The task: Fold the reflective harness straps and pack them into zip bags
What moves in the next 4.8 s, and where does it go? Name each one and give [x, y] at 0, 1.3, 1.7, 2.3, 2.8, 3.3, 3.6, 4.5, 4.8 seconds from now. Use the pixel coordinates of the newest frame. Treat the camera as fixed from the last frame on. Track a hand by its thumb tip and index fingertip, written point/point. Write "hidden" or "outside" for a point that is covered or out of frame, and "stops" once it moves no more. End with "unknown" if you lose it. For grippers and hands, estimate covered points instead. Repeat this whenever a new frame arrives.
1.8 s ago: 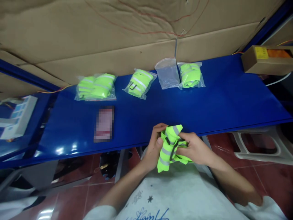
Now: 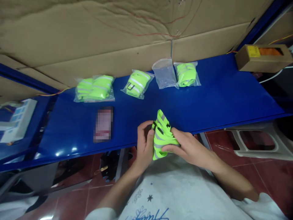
neon reflective harness: [163, 137] [160, 134] [160, 129] [151, 126] [151, 125] [158, 132] [161, 138] [171, 131] [168, 130]
left hand: [152, 129]/[152, 121] [147, 133]/[151, 121] [141, 123]/[149, 117] [139, 122]/[141, 115] [140, 121]/[142, 112] [134, 125]/[155, 120] [142, 128]/[162, 124] [164, 119]/[171, 119] [160, 120]/[171, 121]
right hand: [162, 148]/[169, 143] [190, 130]/[195, 131] [192, 133]/[188, 125] [185, 123]/[184, 118] [178, 129]/[175, 123] [187, 128]/[176, 120] [177, 130]/[169, 120] [183, 125]/[177, 117] [181, 120]/[173, 105]

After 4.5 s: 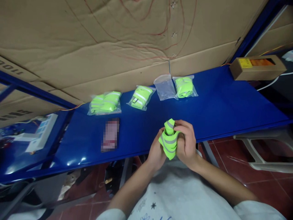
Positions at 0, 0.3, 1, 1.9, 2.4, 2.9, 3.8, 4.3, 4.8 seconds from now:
neon reflective harness: [169, 141] [167, 140] [170, 141] [199, 123] [200, 115] [189, 118] [178, 114] [176, 118] [163, 114]
clear zip bag: [165, 87] [165, 87] [165, 87] [162, 90] [168, 121] [162, 122] [159, 116] [164, 117] [169, 117]
left hand: [163, 129]/[170, 129] [160, 131]/[171, 131] [160, 134]/[166, 136] [166, 96]/[159, 80] [169, 140]/[172, 109] [179, 134]/[180, 106] [181, 125]/[180, 97] [183, 123]/[186, 102] [193, 123]/[197, 104]
right hand: [180, 134]/[173, 128] [177, 131]/[171, 116] [175, 134]/[163, 132] [198, 120]/[199, 118] [194, 118]/[194, 113] [180, 117]/[180, 113] [178, 110]/[176, 102] [175, 114]/[172, 103] [171, 114]/[173, 115]

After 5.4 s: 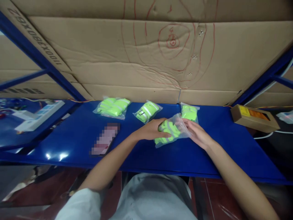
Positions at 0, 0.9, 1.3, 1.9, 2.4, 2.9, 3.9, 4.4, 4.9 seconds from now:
neon reflective harness: [168, 133] [161, 138] [163, 137] [163, 138] [163, 138] [163, 141] [168, 151] stops
clear zip bag: [171, 131] [161, 136] [162, 135] [163, 137] [163, 137] [163, 139] [167, 151] [166, 151] [166, 153]
left hand: [172, 136]/[172, 124] [158, 117]/[161, 119] [157, 115]/[157, 118] [156, 118]/[157, 118] [157, 119]/[158, 119] [161, 121]/[162, 122] [168, 131]/[168, 131] [168, 132]/[168, 132] [168, 135]/[169, 135]
right hand: [186, 123]/[177, 121] [176, 121]/[176, 124] [178, 120]/[178, 120] [177, 121]/[179, 123] [177, 120]/[177, 124] [174, 123]/[176, 125] [171, 128]/[173, 130] [169, 132]/[172, 132] [169, 134]/[171, 134]

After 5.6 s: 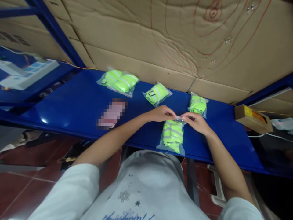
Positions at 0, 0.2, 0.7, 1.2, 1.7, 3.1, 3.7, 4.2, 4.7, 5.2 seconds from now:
neon reflective harness: [173, 135] [172, 134] [173, 133] [174, 130] [174, 130] [175, 115] [170, 103] [163, 94] [159, 90] [159, 90]
clear zip bag: [173, 134] [172, 134] [173, 132] [174, 129] [174, 129] [175, 114] [171, 102] [163, 94] [159, 90] [159, 90]
bagged neon harness with black buckle: [157, 94] [157, 94] [157, 94] [157, 94] [157, 94] [162, 77] [151, 91] [144, 88] stops
neon reflective harness: [198, 105] [198, 105] [198, 105] [198, 105] [198, 105] [198, 105] [198, 105] [197, 102] [190, 100] [178, 108]
clear zip bag: [198, 105] [198, 105] [198, 105] [198, 105] [198, 105] [198, 105] [198, 105] [197, 102] [189, 98] [177, 106]
left hand: [176, 119]/[177, 119] [173, 118]/[175, 118] [172, 115]/[176, 112] [168, 113]/[171, 115] [166, 112]/[174, 111] [149, 78]/[164, 82] [158, 96]/[151, 90] [163, 104]/[168, 98] [174, 99]/[173, 99] [173, 104]/[170, 97]
right hand: [181, 118]/[179, 119] [181, 118]/[181, 119] [183, 116]/[183, 118] [185, 114]/[181, 113] [186, 114]/[182, 116] [178, 119]/[177, 111] [174, 113]/[173, 106] [188, 104]/[196, 95] [202, 99]/[192, 98] [193, 101]/[184, 101]

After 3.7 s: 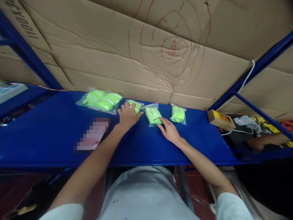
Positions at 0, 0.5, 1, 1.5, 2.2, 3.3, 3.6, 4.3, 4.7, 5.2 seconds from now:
neon reflective harness: [153, 116] [146, 108] [142, 105] stops
clear zip bag: [153, 115] [146, 108] [142, 105] stops
bagged neon harness with black buckle: [134, 107] [128, 105] stops
neon reflective harness: [178, 114] [177, 112] [170, 111] [161, 119] [165, 118] [167, 116] [165, 117] [164, 120] [161, 122] [160, 117]
clear zip bag: [179, 114] [177, 112] [170, 110] [160, 118] [164, 118] [165, 116] [164, 117] [162, 120] [161, 121] [165, 117]
left hand: [142, 111]/[135, 105] [148, 118]/[152, 111] [156, 112]/[156, 112] [155, 116]/[153, 111] [159, 121]/[157, 123] [152, 117]/[151, 118] [157, 121]/[157, 120] [158, 127]/[157, 118] [156, 123]/[156, 120] [156, 119]/[155, 114]
right hand: [158, 125]/[157, 118] [169, 114]/[174, 107] [179, 110]/[172, 109] [172, 112]/[166, 112] [172, 115]/[171, 109] [168, 120]/[169, 123] [163, 123]/[164, 125] [175, 111]/[172, 113] [173, 112]/[170, 123] [180, 109]/[178, 120]

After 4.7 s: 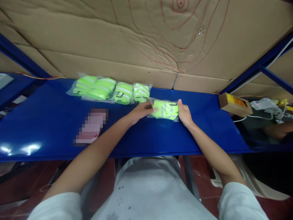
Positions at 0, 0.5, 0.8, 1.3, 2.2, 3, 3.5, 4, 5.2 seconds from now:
neon reflective harness: [165, 110] [163, 105] [159, 102] [139, 87] [165, 111] [166, 110] [160, 111] [163, 112] [164, 110]
clear zip bag: [165, 110] [169, 105] [176, 103] [203, 93] [192, 97] stops
left hand: [159, 112]/[159, 109] [159, 108]/[157, 101] [154, 101]/[153, 97] [133, 85]/[133, 83] [159, 115]/[164, 112] [164, 114]/[158, 100] [153, 104]/[153, 100] [162, 118]/[166, 112] [161, 113]/[163, 107]
right hand: [178, 99]/[174, 112] [187, 94]/[184, 108] [195, 93]/[185, 103] [228, 90]/[212, 94] [171, 114]/[169, 105] [175, 113]/[170, 111] [175, 111]/[173, 110] [169, 115]/[168, 115] [172, 109]/[176, 109]

